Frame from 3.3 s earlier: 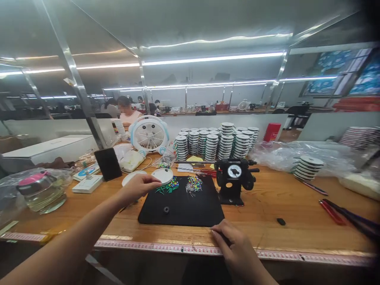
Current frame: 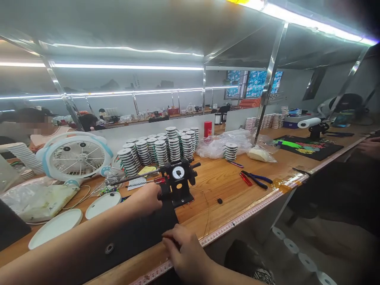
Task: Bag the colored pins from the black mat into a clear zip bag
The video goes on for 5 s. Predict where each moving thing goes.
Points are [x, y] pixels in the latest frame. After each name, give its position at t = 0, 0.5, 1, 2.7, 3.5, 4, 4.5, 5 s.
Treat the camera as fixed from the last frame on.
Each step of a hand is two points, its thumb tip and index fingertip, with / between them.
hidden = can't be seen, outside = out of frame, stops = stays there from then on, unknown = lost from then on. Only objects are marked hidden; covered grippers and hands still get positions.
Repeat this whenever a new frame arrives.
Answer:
bundle of thin black strands: [166, 198] [171, 209] [172, 208] [179, 270] [167, 264] [167, 245] [159, 240] [149, 247]
left hand: [155, 202]/[155, 203] [165, 218]/[162, 218] [168, 220]/[168, 220] unknown
right hand: [167, 240]/[162, 238] [164, 209]/[169, 211] [167, 209]/[169, 209] [173, 222]/[153, 252] outside/[163, 280] [161, 218]/[151, 237] [159, 207]/[154, 218] [159, 204]/[154, 221]

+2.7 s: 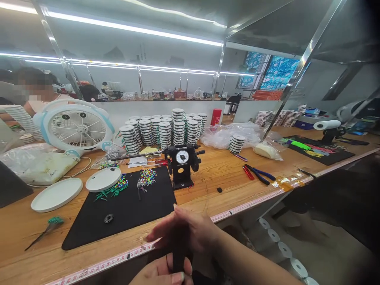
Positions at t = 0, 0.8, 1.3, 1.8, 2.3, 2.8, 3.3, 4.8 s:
bundle of thin black strands: [179, 252] [167, 244] [167, 225] [158, 219] [148, 224] [150, 210] [153, 215] [174, 234]
right hand: [175, 205]/[153, 231] [181, 267]/[161, 257] [162, 199]/[151, 216] [160, 188]/[155, 198] [161, 186]/[155, 200] [152, 228]/[155, 240] [159, 188]/[160, 204] [166, 214]/[158, 219]

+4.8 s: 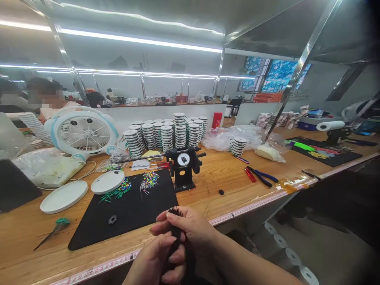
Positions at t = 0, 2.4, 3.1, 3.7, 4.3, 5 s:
bundle of thin black strands: [175, 234] hidden [167, 215] [160, 222] [172, 209] [171, 211]
yellow rubber band: hidden hidden hidden [172, 228] [173, 218] [173, 207]
left hand: [179, 235]/[177, 253] [173, 205]/[164, 220] [171, 200]/[173, 213] [170, 205]/[164, 217] [178, 213]/[171, 218] [171, 210]/[168, 217]
right hand: [167, 214]/[160, 219] [200, 174]/[201, 175] [177, 205]/[176, 205] [174, 227]/[174, 232] [173, 213]/[167, 200] [172, 212]/[167, 209]

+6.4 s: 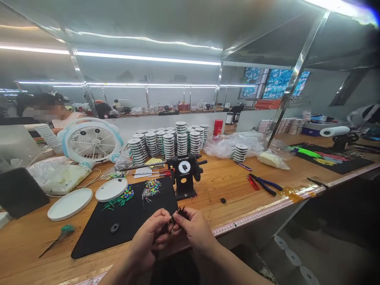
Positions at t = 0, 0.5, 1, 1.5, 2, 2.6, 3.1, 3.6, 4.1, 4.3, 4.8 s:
bundle of thin black strands: [173, 219] [173, 220] [172, 222] [178, 218] [178, 224] [172, 225] [172, 217] [176, 214] [171, 222] [165, 226] [165, 226]
left hand: [172, 217]/[167, 222] [169, 208]/[170, 201] [167, 207]/[168, 200] [176, 215]/[177, 212] [172, 229]/[181, 229] [167, 232]/[171, 236] [165, 221]/[166, 223] [169, 218]/[172, 223] [173, 215]/[172, 217] [171, 213]/[165, 217] [169, 216]/[165, 219]
right hand: [173, 213]/[172, 219] [175, 216]/[174, 222] [174, 220]/[171, 226] [176, 218]/[175, 225] [179, 224]/[178, 224] [177, 226]/[170, 236] [183, 218]/[176, 214] [179, 219]/[177, 226] [183, 220]/[183, 222] [182, 223]/[182, 226] [177, 210]/[180, 221]

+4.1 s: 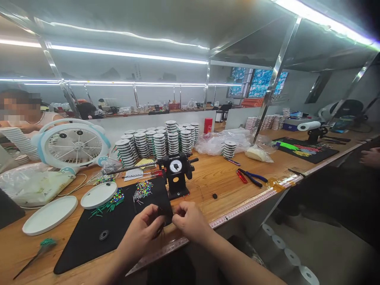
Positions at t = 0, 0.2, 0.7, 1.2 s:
bundle of thin black strands: [164, 222] [158, 227] [158, 227] [162, 229]
left hand: [166, 215]/[164, 216] [164, 212]/[158, 218] [162, 216]/[158, 219] [163, 230]/[160, 241]
right hand: [177, 218]/[176, 220] [175, 222]/[176, 225] [170, 210]/[173, 219] [160, 216]/[163, 225]

